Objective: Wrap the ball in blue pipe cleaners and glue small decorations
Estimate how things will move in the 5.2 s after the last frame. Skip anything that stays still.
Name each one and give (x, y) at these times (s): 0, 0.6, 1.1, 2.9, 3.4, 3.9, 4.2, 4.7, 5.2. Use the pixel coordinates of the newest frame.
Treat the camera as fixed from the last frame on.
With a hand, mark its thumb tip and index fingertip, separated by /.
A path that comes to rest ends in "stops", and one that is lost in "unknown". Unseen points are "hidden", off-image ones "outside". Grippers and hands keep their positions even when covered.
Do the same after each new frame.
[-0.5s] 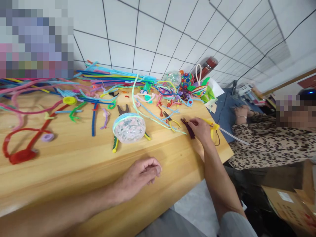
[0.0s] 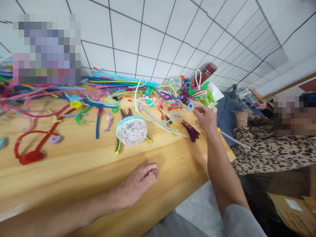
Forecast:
yellow hot glue gun: (209, 129) (209, 129) (209, 129) (211, 129) (197, 151) (162, 182) (153, 189) (152, 189) (159, 175)
small teal pipe cleaner coil: hidden hidden hidden (147, 178) (131, 165) (133, 167) (133, 166) (134, 169) (134, 164)
left hand: (159, 173)/(151, 180) (164, 184)/(158, 186) (163, 178)/(160, 183) (144, 177)/(147, 181) (126, 167)/(128, 166) (125, 172)/(130, 168) (121, 169)/(125, 170) (124, 169)/(126, 171) (122, 168)/(123, 171)
right hand: (194, 110)/(193, 108) (187, 96)/(187, 95) unknown

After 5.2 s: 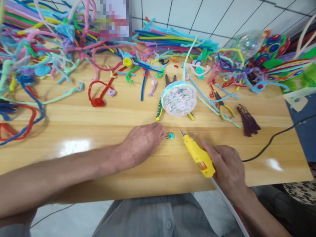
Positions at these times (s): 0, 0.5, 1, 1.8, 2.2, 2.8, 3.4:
yellow hot glue gun: (199, 155) (188, 160) (188, 160) (184, 159) stops
right hand: (205, 157)/(205, 141) (201, 156)/(191, 147) (201, 156)/(190, 147) (200, 157)/(186, 147) stops

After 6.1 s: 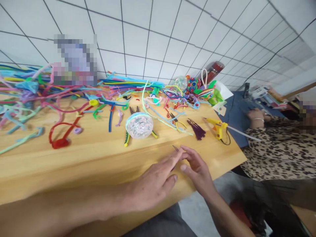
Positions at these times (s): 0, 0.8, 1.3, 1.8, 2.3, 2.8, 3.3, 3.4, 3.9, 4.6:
purple tassel: (177, 149) (203, 116) hidden hidden hidden hidden hidden hidden hidden hidden
blue pipe cleaner with lilac coil: hidden hidden hidden hidden (182, 100) (177, 107) (177, 107) (177, 107) (180, 109) (170, 105)
left hand: (175, 177)/(184, 151) (165, 172)/(174, 163) (169, 170)/(171, 176) (167, 177)/(162, 182) (166, 179)/(160, 183) (167, 178)/(160, 182) (170, 179)/(161, 183) (170, 178)/(162, 182) (168, 175)/(162, 182) (170, 177)/(168, 184)
right hand: (180, 163)/(180, 147) (206, 117)/(206, 118) (190, 94)/(190, 94) unknown

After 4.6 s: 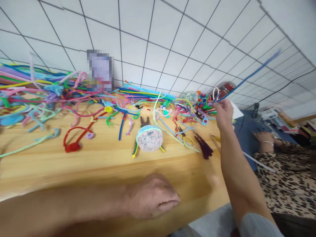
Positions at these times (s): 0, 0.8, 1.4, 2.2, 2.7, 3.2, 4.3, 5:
yellow hot glue gun: (217, 140) (217, 140) (217, 140) (217, 140) (217, 140) (217, 140) (217, 140) (227, 147)
purple tassel: hidden hidden (171, 157) (177, 159) (177, 155) (177, 149) (178, 156) (181, 170)
blue pipe cleaner with lilac coil: (182, 123) (130, 110) (157, 135) (180, 149) (174, 137) (176, 142) (186, 139) (178, 151)
left hand: (177, 201)/(174, 209) (172, 126)/(178, 128) (170, 123)/(172, 116) (173, 143)/(182, 135) (170, 140)/(166, 153) (174, 145)/(168, 160) (175, 151)/(179, 158) (173, 170)/(172, 175)

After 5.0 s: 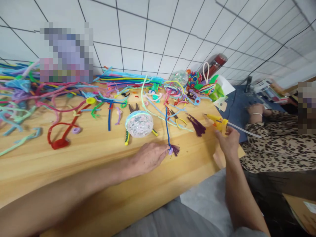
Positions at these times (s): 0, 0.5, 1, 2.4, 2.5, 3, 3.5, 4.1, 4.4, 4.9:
yellow hot glue gun: (219, 123) (215, 135) (188, 161) (186, 160) (186, 160) (185, 161) (184, 160) stops
left hand: (167, 150)/(167, 155) (164, 149)/(164, 150) (162, 150)/(164, 150) (162, 148)/(164, 149) (162, 148)/(164, 149) (162, 149)/(165, 148) (160, 150)/(163, 149) stops
right hand: (215, 128)/(222, 127) (207, 140)/(207, 139) (193, 163)/(185, 155) (190, 163)/(185, 155) (190, 162)/(184, 155) (189, 163)/(183, 155) (188, 162)/(182, 155) stops

